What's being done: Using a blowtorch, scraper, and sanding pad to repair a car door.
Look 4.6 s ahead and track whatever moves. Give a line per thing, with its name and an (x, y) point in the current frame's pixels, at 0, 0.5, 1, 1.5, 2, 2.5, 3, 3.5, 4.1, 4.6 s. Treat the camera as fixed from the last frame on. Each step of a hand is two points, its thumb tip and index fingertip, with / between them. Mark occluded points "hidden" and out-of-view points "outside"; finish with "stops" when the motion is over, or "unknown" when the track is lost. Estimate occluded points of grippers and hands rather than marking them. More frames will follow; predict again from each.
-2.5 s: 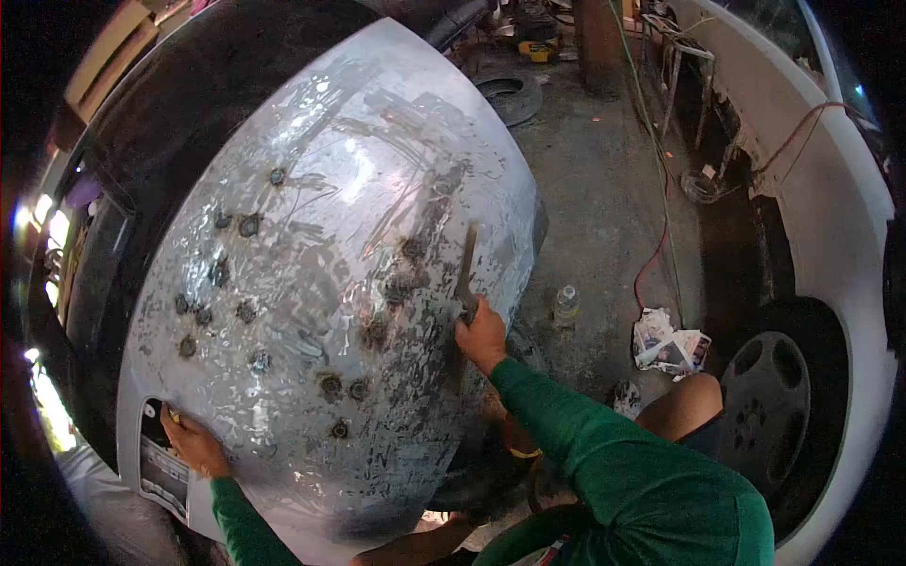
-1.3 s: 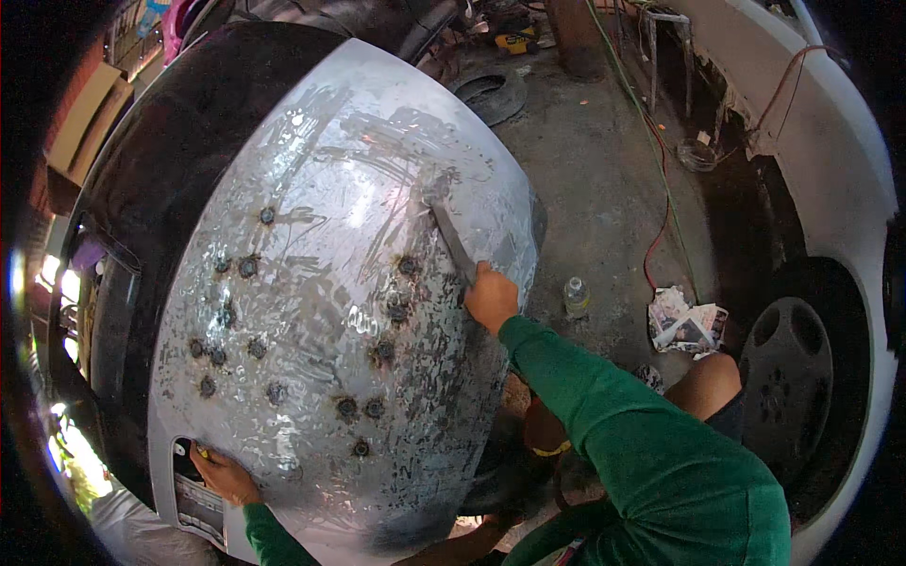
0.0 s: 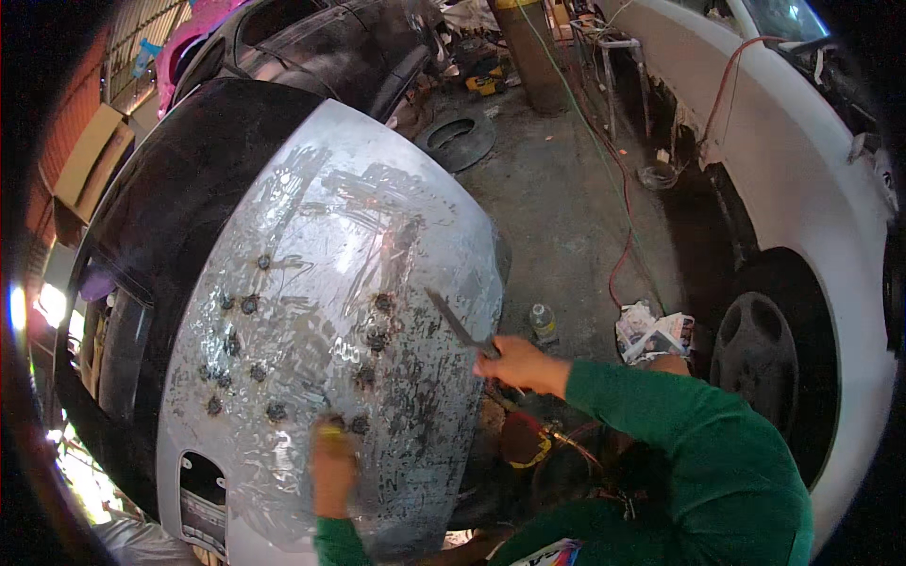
flat bent metal scraper: (462, 331) (516, 336) (546, 320) (512, 333) (489, 345) (468, 357) (479, 356) (464, 384) (455, 411) (459, 408)
yellow lighter: (330, 429) (534, 397) (547, 386) (522, 391) (503, 403) (491, 414) (498, 413) (498, 436) (495, 452) (496, 448)
left hand: (351, 441)/(333, 423) (490, 386)/(467, 349) (434, 248)/(411, 215) (430, 256)/(410, 222) (401, 324)/(375, 289) (406, 377)/(376, 341) unknown
right hand: (473, 371)/(482, 363) (542, 387)/(545, 363) (558, 379)/(564, 362) (529, 381)/(532, 369) (507, 395)/(513, 374) (491, 403)/(493, 384) (501, 403)/(504, 394) (500, 426)/(500, 412) (495, 447)/(496, 429) (492, 446)/(497, 434)

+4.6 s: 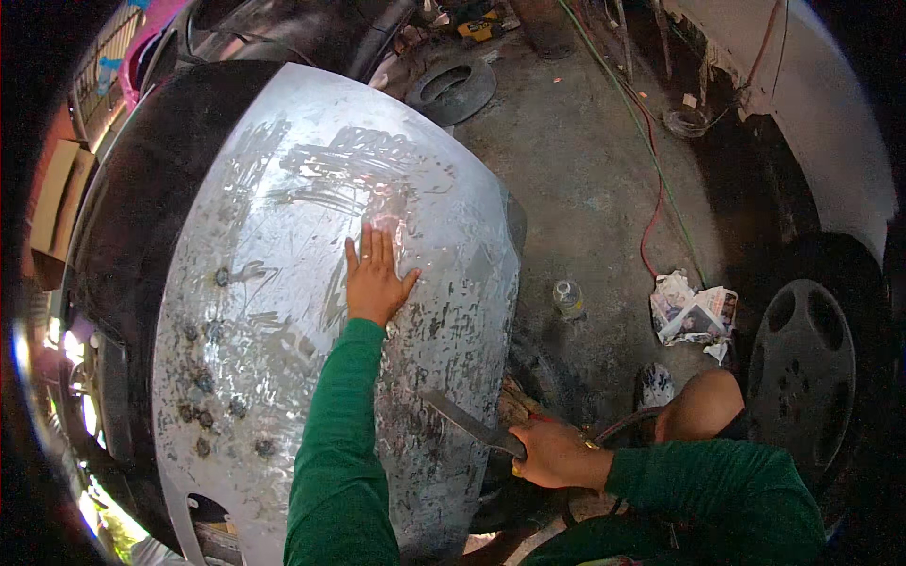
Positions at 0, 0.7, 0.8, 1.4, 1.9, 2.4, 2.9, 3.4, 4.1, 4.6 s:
flat bent metal scraper: (471, 423) (466, 430) (464, 436) (471, 426) (481, 413) (487, 411) (489, 411) (489, 406) (488, 415) (488, 413)
yellow lighter: (517, 468) (513, 473) (513, 473) (519, 466) (527, 457) (534, 455) (536, 449) (538, 444) hidden hidden
left hand: (418, 268)/(384, 230) (241, 315)/(202, 301) (212, 318)/(182, 296) (250, 306)/(207, 294) (313, 381)/(261, 358) (234, 418)/(198, 429) (348, 455)/(302, 458) (359, 495)/(309, 496) (386, 457)/(334, 440) (363, 434)/(308, 420)
right hand: (512, 470)/(517, 449) (514, 473)/(510, 436) (509, 476)/(505, 440) (513, 462)/(508, 426) (526, 453)/(515, 412) (530, 445)/(530, 427) (533, 445)/(531, 429) (533, 438)/(531, 426) (534, 450)/(528, 415) (538, 448)/(531, 421)

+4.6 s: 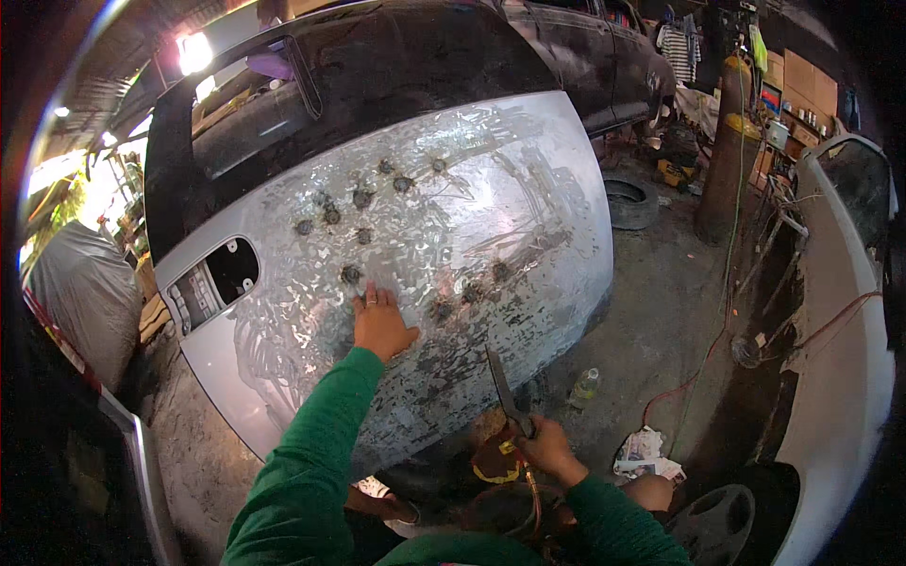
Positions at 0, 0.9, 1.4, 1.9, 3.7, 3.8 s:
left hand: (413, 336)/(384, 294) (461, 234)/(455, 225) (424, 174)/(415, 163) (400, 346)/(377, 309) (367, 358)/(347, 317) (364, 360)/(345, 320)
right hand: (515, 440)/(523, 422) (505, 436)/(521, 414) (516, 440)/(534, 421) (513, 439)/(525, 424) (534, 438)/(539, 421) (534, 439)/(539, 422)

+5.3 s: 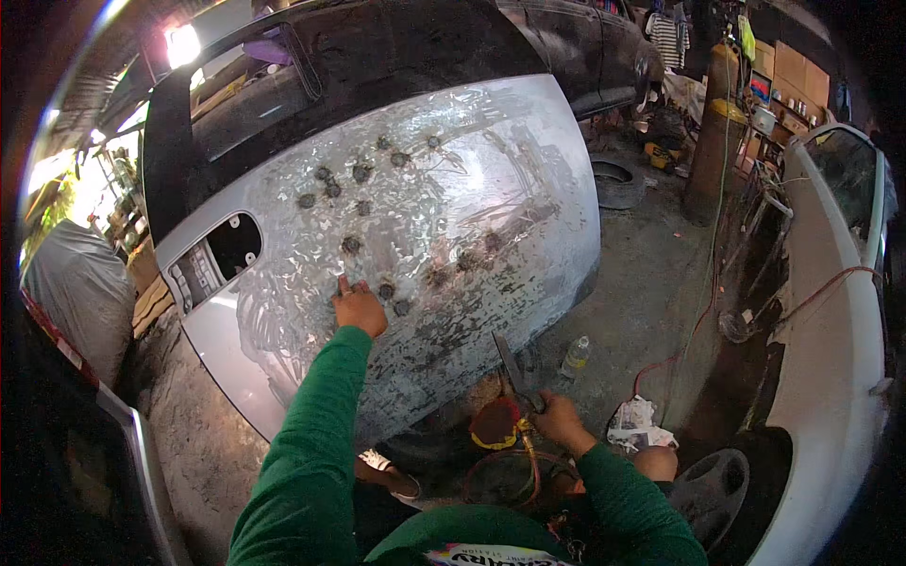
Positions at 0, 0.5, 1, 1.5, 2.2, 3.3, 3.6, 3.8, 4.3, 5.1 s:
flat bent metal scraper: (514, 374) (509, 375) (506, 374) (507, 377) (506, 383) (501, 384) (506, 384) (499, 384) stops
left hand: (370, 316)/(356, 283) (362, 318)/(349, 282) (364, 318)/(346, 269) (361, 332)/(350, 280) (353, 345)/(348, 284) (339, 360)/(341, 301) (365, 360)/(365, 305) (385, 360)/(381, 312) (400, 352)/(393, 304) (402, 342)/(396, 296)
right hand: (526, 417)/(534, 398) (525, 418)/(535, 398) (520, 419)/(530, 400) (525, 420)/(534, 397) (522, 426)/(533, 400) (518, 427)/(529, 399) (520, 425)/(529, 401) (518, 426)/(528, 402) (519, 429)/(526, 404) (515, 430)/(521, 412)

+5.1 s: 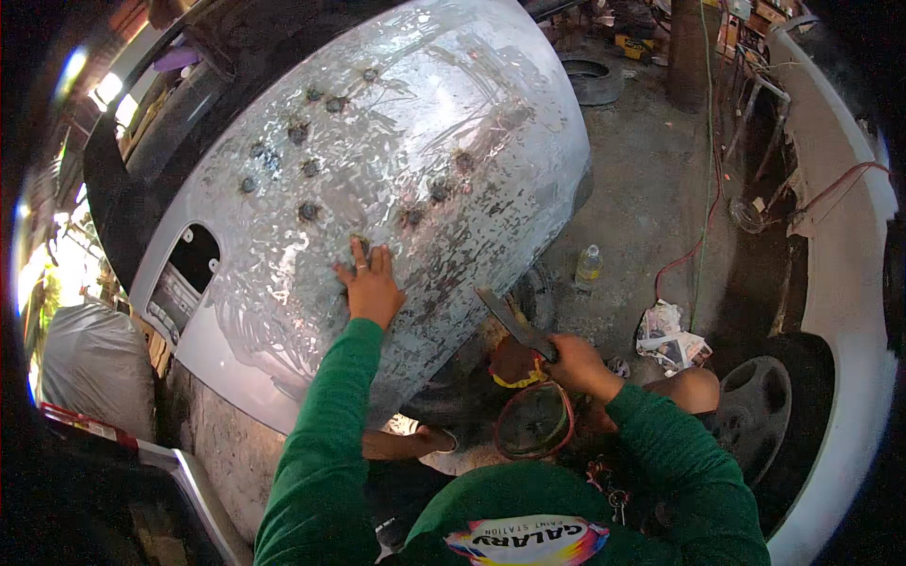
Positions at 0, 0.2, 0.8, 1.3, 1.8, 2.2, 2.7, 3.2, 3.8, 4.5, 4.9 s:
flat bent metal scraper: (512, 324) (513, 341) (468, 373) (470, 378) (454, 367) (451, 370) (449, 384) (451, 386) (425, 377) (454, 395) (427, 405)
yellow lighter: hidden hidden hidden hidden (488, 402) (494, 410) hidden hidden (474, 415) (437, 382) (396, 389)
right hand: (542, 366)/(547, 344) (544, 374)/(545, 353) (526, 407)/(523, 391) (508, 411)/(505, 391) (490, 401)/(490, 383) (497, 403)/(496, 381) (499, 413)/(497, 386) (499, 411)/(498, 386) (490, 404)/(489, 382) (510, 392)/(509, 384) (528, 357)/(537, 332)

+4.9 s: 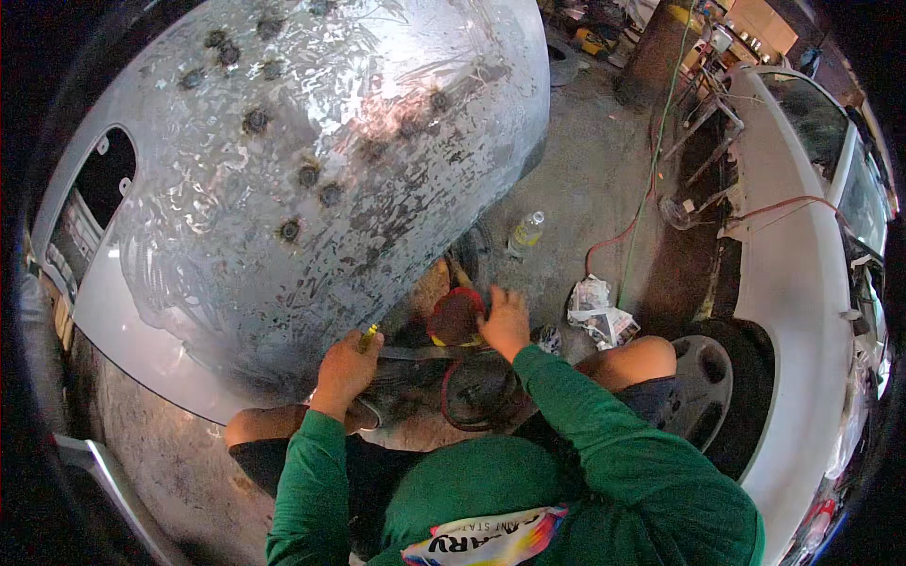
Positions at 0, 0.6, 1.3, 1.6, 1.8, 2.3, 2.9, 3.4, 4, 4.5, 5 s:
yellow lighter: (368, 337) (429, 296) (366, 242) (367, 249) (378, 256) (462, 280) (413, 265) (530, 309) (513, 295) (472, 286) (462, 288)
brass blowtorch with hose: (474, 301) (549, 306) (501, 287) (480, 311) (483, 309) (537, 277) (523, 278) (560, 263) (539, 252) (481, 250) (466, 258)
left hand: (404, 328)/(385, 333) (437, 296)/(425, 298) (326, 223)/(372, 218) (328, 220)/(370, 231) (347, 225)/(377, 235) (445, 240)/(485, 265) (403, 242)/(431, 245) (557, 326)/(572, 306) (537, 305)/(544, 286) (498, 292)/(496, 283) (482, 293)/(479, 291)
right hand: (505, 315)/(517, 290) (571, 318)/(567, 334) (520, 394)/(530, 365) (506, 406)/(520, 372) (503, 404)/(512, 375) (519, 387)/(530, 357) (514, 393)/(522, 366) (524, 402)/(546, 341) (510, 370)/(523, 366) (492, 359)/(491, 340) (482, 356)/(477, 336)

